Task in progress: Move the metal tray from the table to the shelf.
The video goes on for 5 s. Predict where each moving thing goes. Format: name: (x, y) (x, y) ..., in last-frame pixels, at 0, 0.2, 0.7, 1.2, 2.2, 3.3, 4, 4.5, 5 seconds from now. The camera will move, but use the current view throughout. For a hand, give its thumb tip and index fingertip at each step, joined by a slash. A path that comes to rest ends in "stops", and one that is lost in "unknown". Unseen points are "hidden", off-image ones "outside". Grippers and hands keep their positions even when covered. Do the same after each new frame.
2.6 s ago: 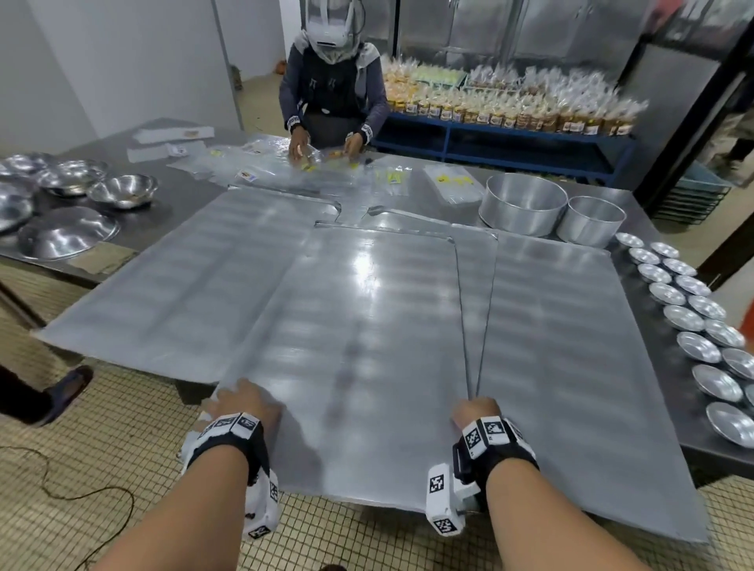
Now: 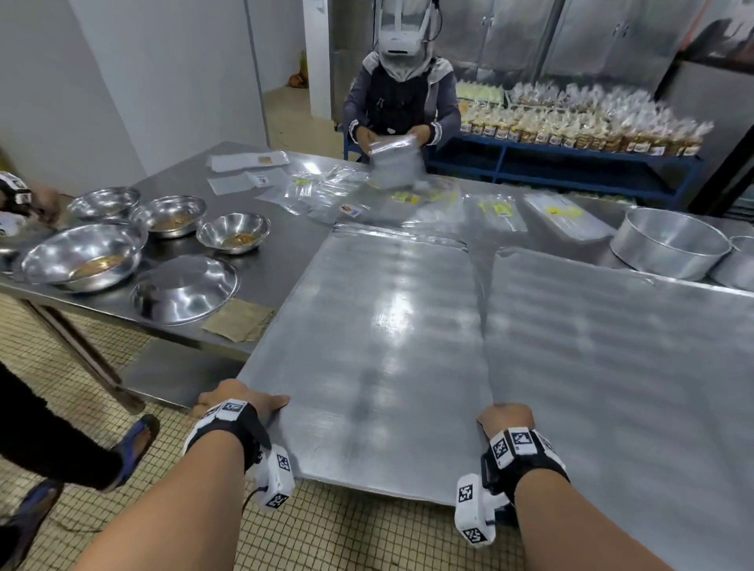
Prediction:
large flat metal tray: (383, 347) (371, 341) (365, 341) (357, 340) (356, 343) (461, 404) (638, 523) outside outside
left hand: (293, 400)/(241, 405) (281, 390)/(231, 393) (285, 392)/(251, 391) (273, 376)/(248, 381) (274, 371)/(252, 377) (357, 400)/(333, 397) (477, 449)/(446, 421) (680, 538)/(623, 482) outside
right hand: (489, 420)/(488, 426) (471, 419)/(464, 422) (460, 409)/(461, 415) (437, 409)/(444, 413) (436, 420)/(440, 430) (585, 521)/(598, 541) outside outside unknown

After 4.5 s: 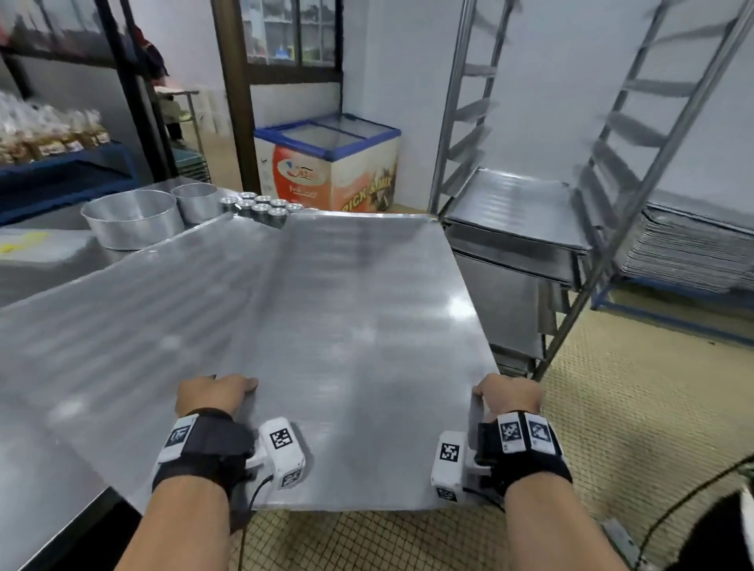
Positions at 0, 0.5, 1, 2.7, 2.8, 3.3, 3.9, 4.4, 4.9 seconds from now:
large flat metal tray: (363, 339) (429, 314) (495, 290) (524, 196) (526, 194) (530, 183) (535, 169) (533, 167) (539, 159)
left hand: (259, 378)/(228, 385) (332, 332)/(317, 333) (401, 305)/(385, 308) (453, 210)/(442, 211) (457, 208)/(442, 208) unknown
right hand: (482, 382)/(486, 387) (553, 419)/(560, 419) (602, 383)/(609, 392) unknown

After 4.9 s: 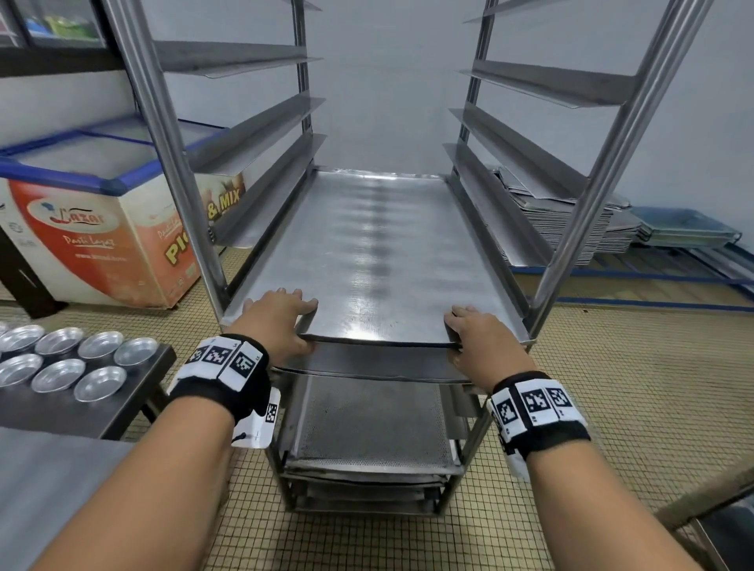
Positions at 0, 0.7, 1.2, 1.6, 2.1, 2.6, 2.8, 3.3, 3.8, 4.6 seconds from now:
large flat metal tray: (379, 245) (386, 224) (379, 225) (362, 234) stops
left hand: (308, 347)/(316, 308) (325, 303)/(326, 269) (315, 328)/(309, 278) (159, 468)/(153, 432) outside outside unknown
right hand: (455, 353)/(449, 338) (450, 304)/(444, 293) (433, 321)/(437, 295) (297, 417)/(290, 398) outside outside outside outside (81, 526)/(118, 483) (87, 494)/(108, 463)

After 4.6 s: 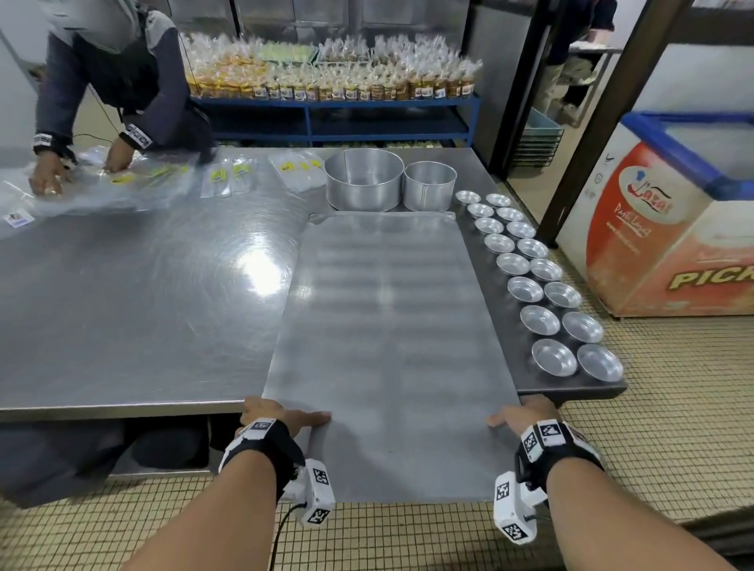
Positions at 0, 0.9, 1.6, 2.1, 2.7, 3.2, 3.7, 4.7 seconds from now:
large flat metal tray: (389, 341) (347, 386) (210, 427) (179, 417) (172, 382) (84, 377) outside hidden
left hand: (338, 410)/(269, 418) (248, 433)/(234, 434) (115, 455)/(103, 475) (114, 437)/(94, 458) (120, 385)/(113, 395) (93, 352)/(79, 358) (58, 395)/(86, 380) outside
right hand: (480, 425)/(503, 417) (445, 445)/(461, 446) (334, 479)/(365, 482) (309, 488)/(334, 487) (304, 431)/(324, 450) (190, 474)/(215, 495) outside unknown

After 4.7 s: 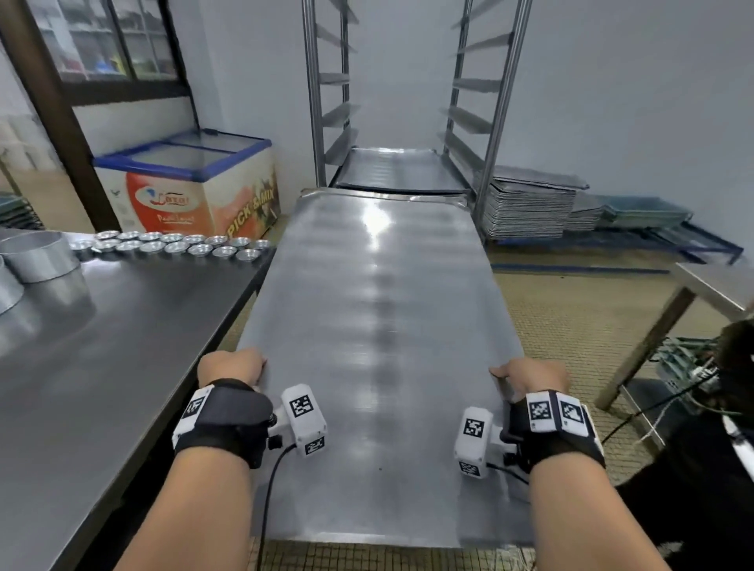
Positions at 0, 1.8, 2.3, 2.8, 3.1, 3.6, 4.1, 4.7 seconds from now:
large flat metal tray: (386, 336) (399, 204) (400, 198) (402, 188) (401, 181) (401, 181) (400, 172) (399, 163)
left hand: (265, 360)/(248, 366) (341, 184)/(333, 185) (343, 165)/(328, 164) (377, 145)/(363, 157) (391, 181)/(376, 177) (371, 193)/(375, 184) (368, 180)/(374, 169) (370, 167)/(375, 160)
right hand: (492, 369)/(510, 379) (469, 182)/(477, 185) (467, 165)/(472, 171) (456, 161)/(470, 165) (441, 170)/(454, 176) (452, 197)/(446, 189) (446, 182)/(440, 179) (440, 170)/(438, 168)

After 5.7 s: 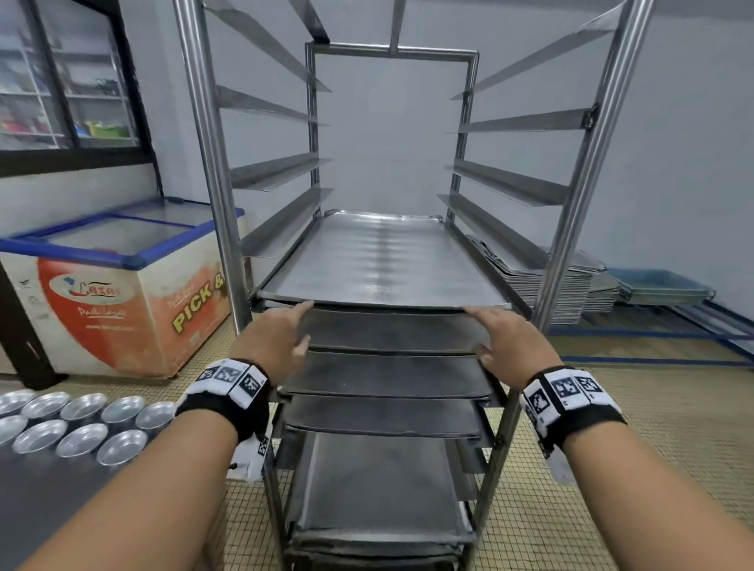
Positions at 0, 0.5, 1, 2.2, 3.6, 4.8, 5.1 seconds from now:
tall steel tray rack: (384, 300) (389, 287) (389, 278) (412, 249) (462, 229) (469, 210) (473, 206)
left hand: (309, 335)/(312, 296) (230, 216)/(211, 212) (234, 208)/(224, 216) (294, 194)/(293, 203) (371, 182)/(360, 186) (404, 172)/(392, 176) (412, 171)/(400, 175)
right hand: (477, 346)/(465, 304) (561, 242)/(571, 242) (557, 229)/(568, 235) (542, 212)/(551, 216) (553, 196)/(560, 198) (539, 185)/(544, 186) (536, 181)/(541, 182)

